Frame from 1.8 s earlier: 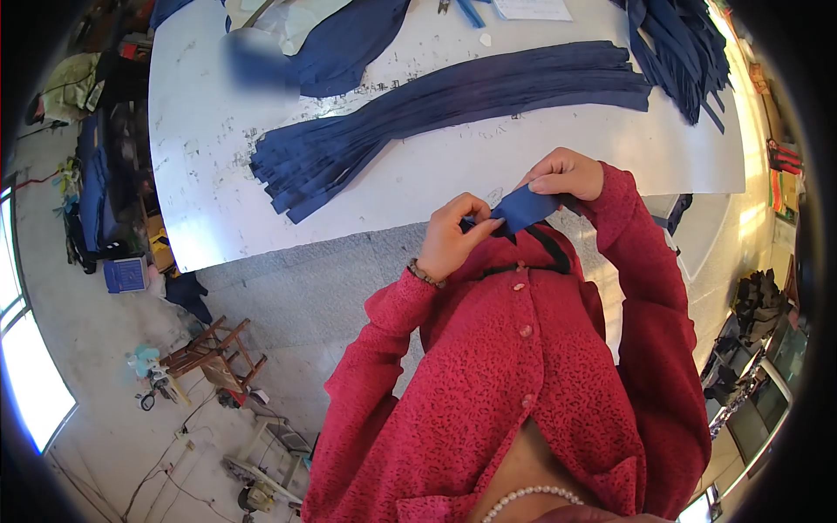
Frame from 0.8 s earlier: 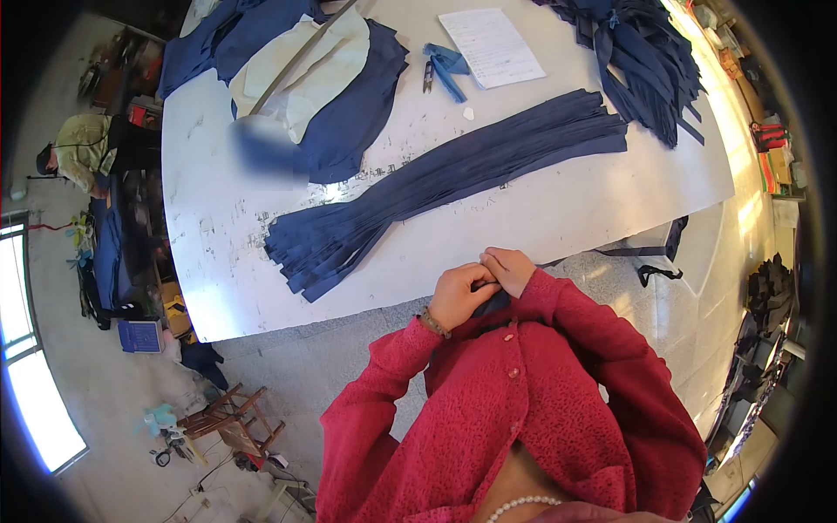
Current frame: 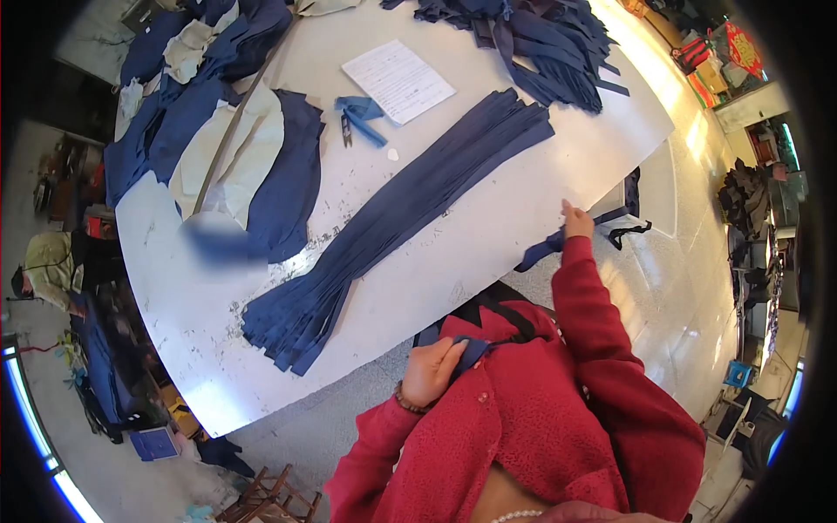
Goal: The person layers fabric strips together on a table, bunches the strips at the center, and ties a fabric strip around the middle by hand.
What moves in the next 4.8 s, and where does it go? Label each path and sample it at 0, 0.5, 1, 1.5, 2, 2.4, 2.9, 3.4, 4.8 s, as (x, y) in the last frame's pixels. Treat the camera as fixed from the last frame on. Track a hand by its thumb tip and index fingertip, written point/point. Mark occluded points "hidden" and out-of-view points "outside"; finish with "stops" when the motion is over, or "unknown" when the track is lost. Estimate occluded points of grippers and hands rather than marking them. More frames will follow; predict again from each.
single navy fabric strip: (468, 349) (408, 322) (433, 276) (459, 226) (485, 207) (436, 227) (422, 229) (433, 260) hidden
single navy fabric strip: (602, 220) (623, 291) (552, 205) (400, 85) stops
left hand: (457, 341)/(448, 353) (393, 322)/(397, 332) unknown
right hand: (558, 205)/(557, 219) (749, 231)/(753, 239) unknown

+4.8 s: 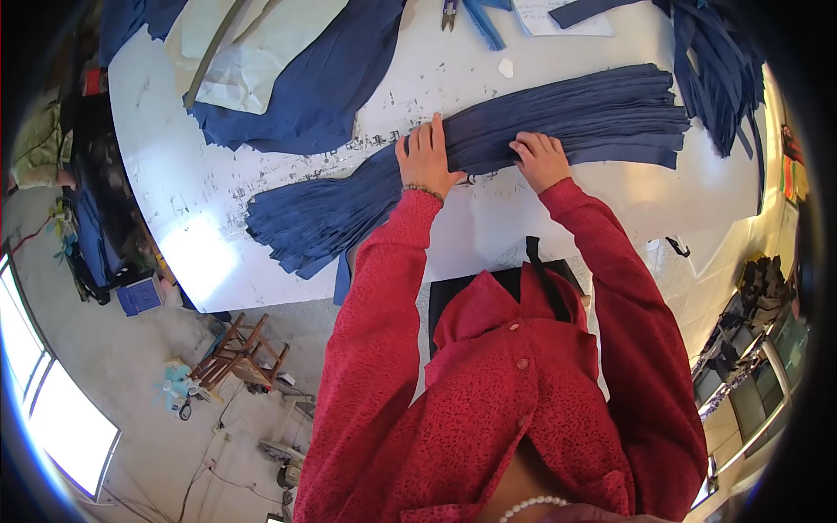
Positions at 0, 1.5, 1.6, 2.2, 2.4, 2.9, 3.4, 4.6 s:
bundle of navy fabric strips: (477, 137) (476, 165) (476, 165) (481, 162) (484, 162) (493, 171) (495, 182) (490, 178)
light blue fabric strip: (485, 17) (485, 17) outside (695, 192) (576, 244) (498, 207) (495, 214) hidden
left hand: (462, 173)/(437, 119) (466, 168)/(471, 141) (466, 168)/(471, 141) (485, 182)/(474, 154) (494, 181)/(479, 156) (499, 176)/(488, 165) (504, 200)/(493, 174) (501, 205)/(489, 151)
right hand: (522, 160)/(516, 148) (482, 24)/(494, 16) (478, 19)/(491, 12) (640, 236)/(643, 234) (495, 225)/(496, 223) (491, 187)/(491, 188) (491, 186)/(488, 187) (486, 188)/(483, 178)

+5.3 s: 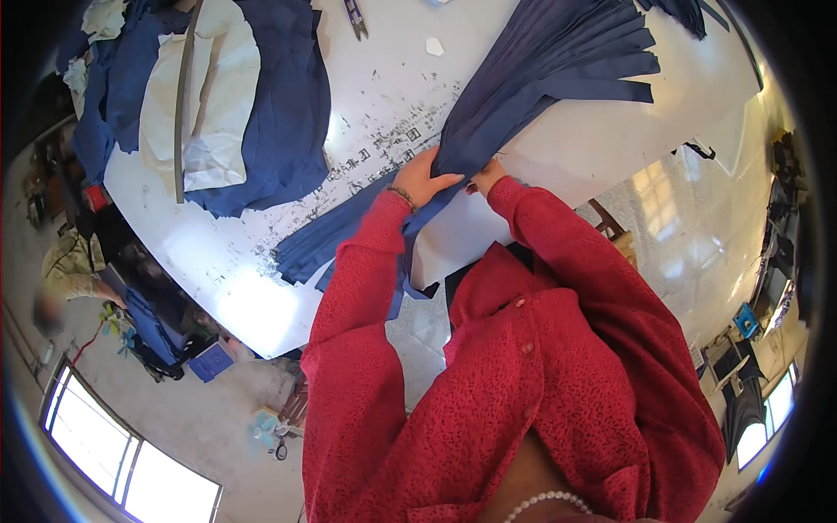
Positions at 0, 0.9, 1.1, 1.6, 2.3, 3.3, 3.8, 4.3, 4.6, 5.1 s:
bundle of navy fabric strips: (455, 160) (456, 166) (451, 171) (446, 181) (445, 206) (393, 233) stops
light blue fabric strip: hidden hidden hidden (522, 181) (423, 176) (414, 179) (433, 189) (441, 209) (459, 211) (460, 196)
left hand: (458, 178)/(437, 146) (457, 180)/(450, 155) (461, 182)/(450, 156) (443, 190)/(420, 165) (476, 215)/(435, 171) (413, 208)/(401, 200) (453, 203)/(440, 200) (483, 231)/(470, 233) (426, 187)/(439, 184) (448, 176)/(446, 169)
right hand: (462, 165)/(460, 163) (474, 177)/(474, 170) (475, 180)/(476, 177) (483, 192)/(486, 188) (489, 229)/(492, 235) (480, 200)/(485, 206) (472, 207)/(473, 202) (455, 210)/(444, 201) (460, 209)/(461, 204) (458, 191)/(456, 180)

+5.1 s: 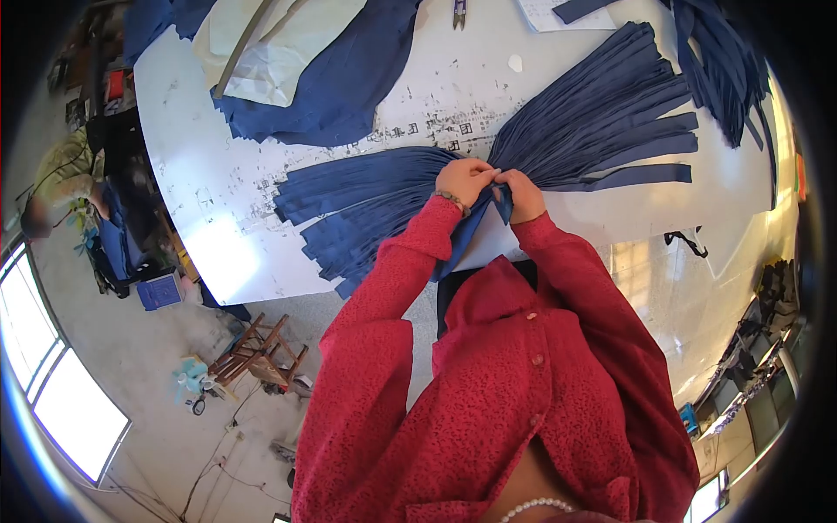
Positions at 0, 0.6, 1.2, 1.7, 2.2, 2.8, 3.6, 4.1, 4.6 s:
light blue fabric strip: (500, 194) (492, 192) (505, 201) (511, 194) (503, 176) (482, 158) (454, 133) (497, 173) (497, 169)
left hand: (492, 174)/(489, 168) (475, 145)/(477, 140) (486, 197)/(473, 187) (488, 147)/(489, 166) (502, 185)/(491, 174) (474, 145)/(482, 171) (469, 142)/(484, 154) (474, 188)/(469, 182) (488, 173)/(489, 164)
right hand: (496, 190)/(499, 180) (501, 223)/(501, 226) (525, 194)/(518, 211) (529, 194)/(524, 213) (502, 138)/(500, 157) (494, 162)/(497, 158) (487, 170)/(489, 163) (492, 171)/(494, 172) (499, 175)/(502, 163)

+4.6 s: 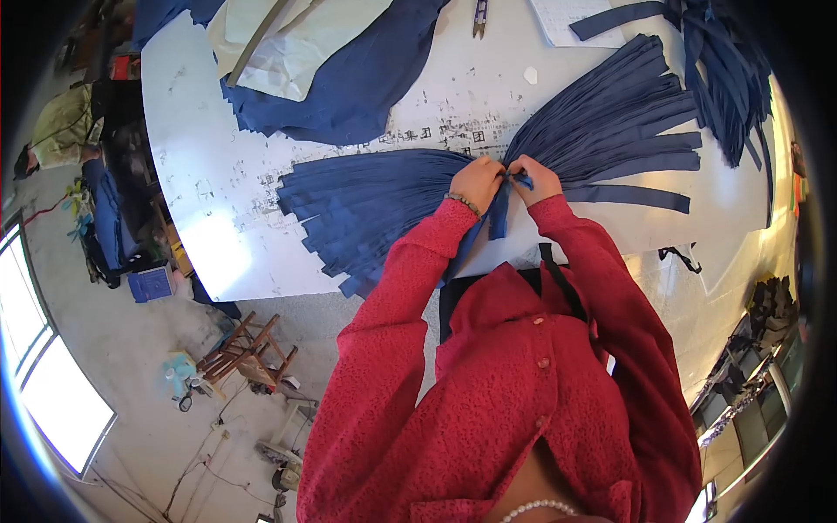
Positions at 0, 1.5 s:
left hand: (500, 181)/(502, 173) (478, 157)/(475, 146)
right hand: (512, 184)/(515, 173) (518, 207)/(526, 202)

